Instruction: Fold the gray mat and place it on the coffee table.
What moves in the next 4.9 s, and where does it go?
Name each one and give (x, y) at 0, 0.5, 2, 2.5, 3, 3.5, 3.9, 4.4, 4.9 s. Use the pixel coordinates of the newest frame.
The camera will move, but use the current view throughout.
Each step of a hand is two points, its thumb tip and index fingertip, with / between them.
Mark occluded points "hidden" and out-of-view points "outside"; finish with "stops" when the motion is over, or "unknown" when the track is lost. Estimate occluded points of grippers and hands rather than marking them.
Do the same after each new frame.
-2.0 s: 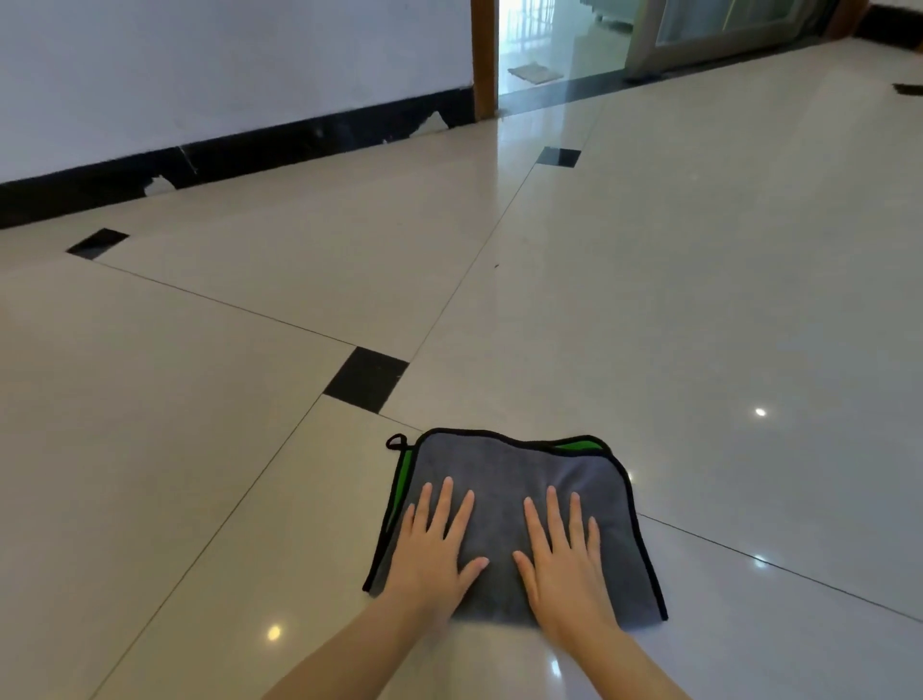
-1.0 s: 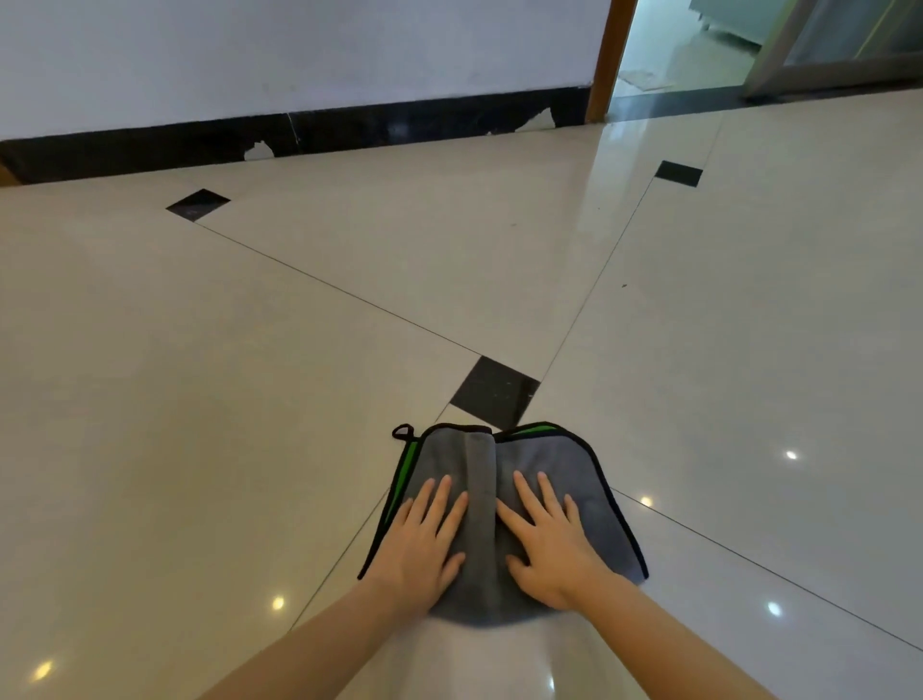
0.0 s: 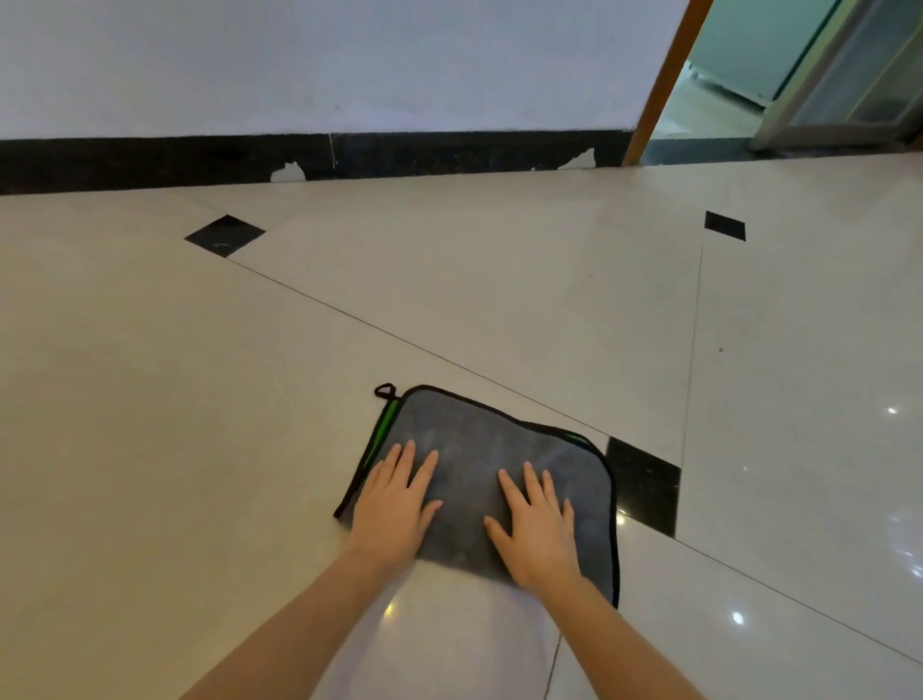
gray mat with black trim: (483, 491) (432, 581) (411, 402) (405, 599) (455, 627) (650, 491) (723, 535) outside (823, 603)
left hand: (435, 518)/(422, 481) (379, 592)/(371, 551) (379, 411)/(370, 374) (356, 621)/(346, 556) (408, 658)/(396, 582) (600, 484)/(605, 436) (679, 520)/(663, 469) outside/(667, 649) (779, 586)/(756, 533)
right hand: (484, 506)/(503, 457) (415, 655)/(414, 554) (406, 433)/(415, 394) (388, 677)/(394, 596) outside/(436, 633) (643, 531)/(652, 480) (745, 590)/(736, 529) outside (860, 672)/(834, 626)

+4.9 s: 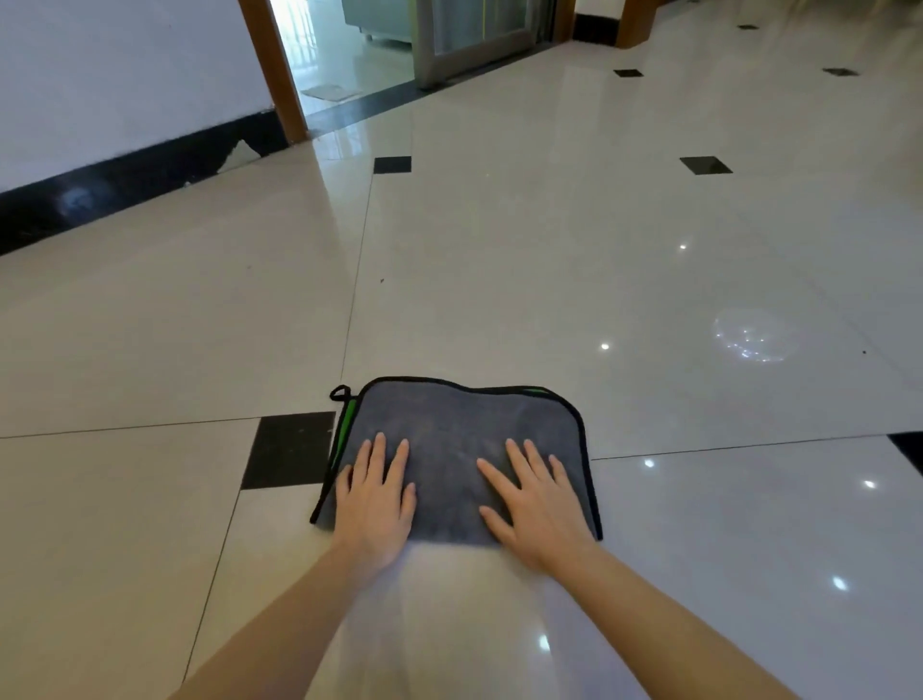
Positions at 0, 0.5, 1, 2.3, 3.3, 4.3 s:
gray mat with black trim: (459, 462) (491, 440) (510, 453) (444, 524) (617, 563) (638, 477)
left hand: (415, 471)/(401, 433) (449, 475)/(416, 420) (469, 519)/(427, 446) (344, 600)/(352, 523) (569, 629)/(560, 565) (601, 504)/(595, 456)
right hand: (481, 504)/(485, 473) (540, 480)/(522, 425) (550, 492)/(550, 442) (472, 636)/(439, 578) (712, 645)/(653, 585) (704, 553)/(673, 505)

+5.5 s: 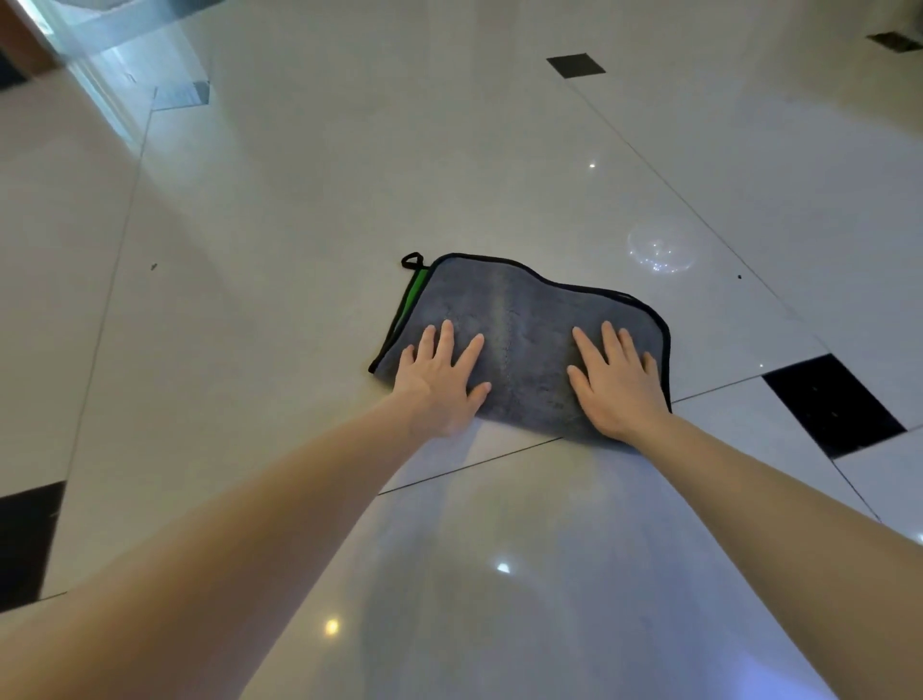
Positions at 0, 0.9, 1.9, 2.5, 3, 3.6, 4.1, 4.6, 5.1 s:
gray mat with black trim: (526, 346) outside (314, 406) (382, 489) outside (820, 558) (793, 348) (766, 271) (793, 311)
left hand: (486, 379)/(476, 328) outside (270, 440)/(253, 386) (327, 571)/(319, 517) outside (797, 621)/(781, 536) (743, 388)/(735, 338) (746, 303)/(727, 264) (776, 350)/(753, 303)
right hand: (571, 361)/(578, 322) outside (395, 449)/(361, 383) (470, 567)/(427, 511) outside (920, 692)/(854, 623) (843, 390)/(814, 350) (776, 310)/(771, 267) (809, 359)/(801, 308)

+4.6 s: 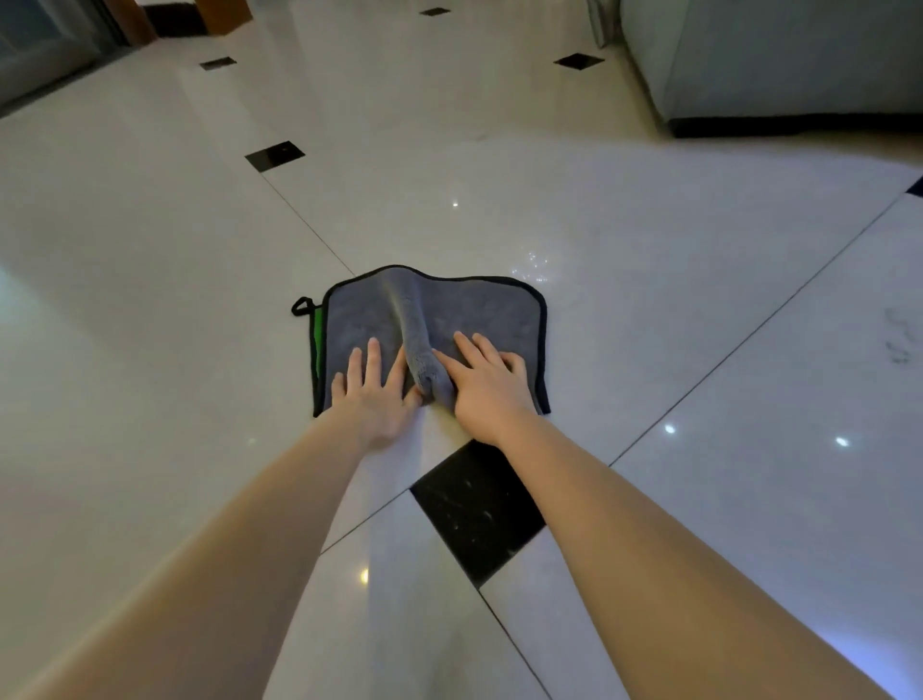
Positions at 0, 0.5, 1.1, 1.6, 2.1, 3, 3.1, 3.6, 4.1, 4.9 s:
gray mat with black trim: (430, 342) (448, 388) (580, 571) outside (704, 495) (638, 333) (607, 343) (205, 522) outside outside
left hand: (422, 382)/(400, 341) (445, 437)/(418, 386) unknown
right hand: (445, 384)/(429, 337) (471, 441)/(448, 384) unknown

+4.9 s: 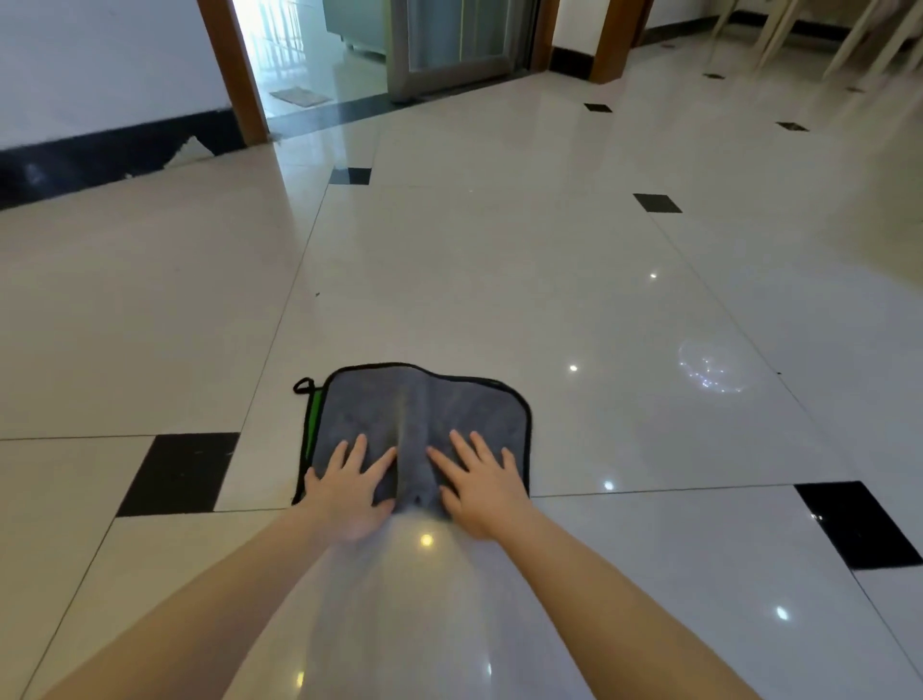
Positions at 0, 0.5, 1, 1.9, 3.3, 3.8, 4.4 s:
gray mat with black trim: (415, 437) (523, 469) (502, 555) (567, 559) (550, 522) (535, 559) (616, 630)
left hand: (400, 492)/(396, 437) (486, 519)/(480, 465) (487, 685)/(470, 555) (549, 578)/(566, 525) (485, 533)/(515, 509) (441, 622)/(491, 555) (494, 565)/(509, 536)
right hand: (439, 482)/(430, 442) (571, 519)/(571, 472) (517, 619)/(512, 549) (574, 536)/(560, 522) (631, 560)/(613, 545) (614, 667)/(575, 608) (761, 676)/(714, 641)

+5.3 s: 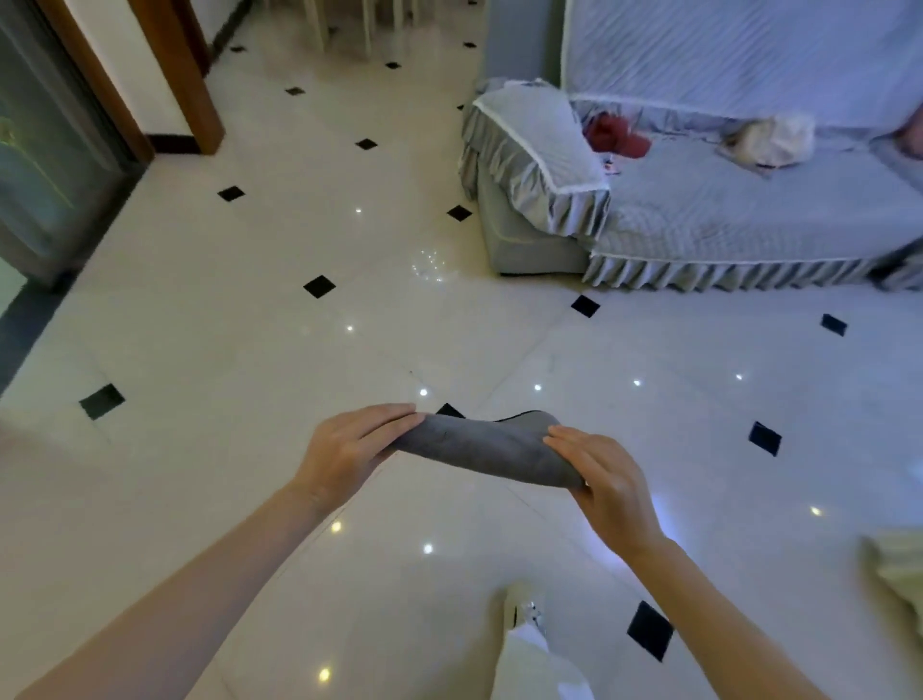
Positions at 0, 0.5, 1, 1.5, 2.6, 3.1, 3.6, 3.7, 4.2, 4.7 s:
gray mat with black trim: (487, 447) (804, 663) outside outside outside outside outside outside outside outside
left hand: (406, 432)/(415, 415) (715, 553)/(723, 528) outside outside outside outside outside outside outside outside
right hand: (558, 470)/(551, 433) outside outside outside outside outside outside outside outside outside

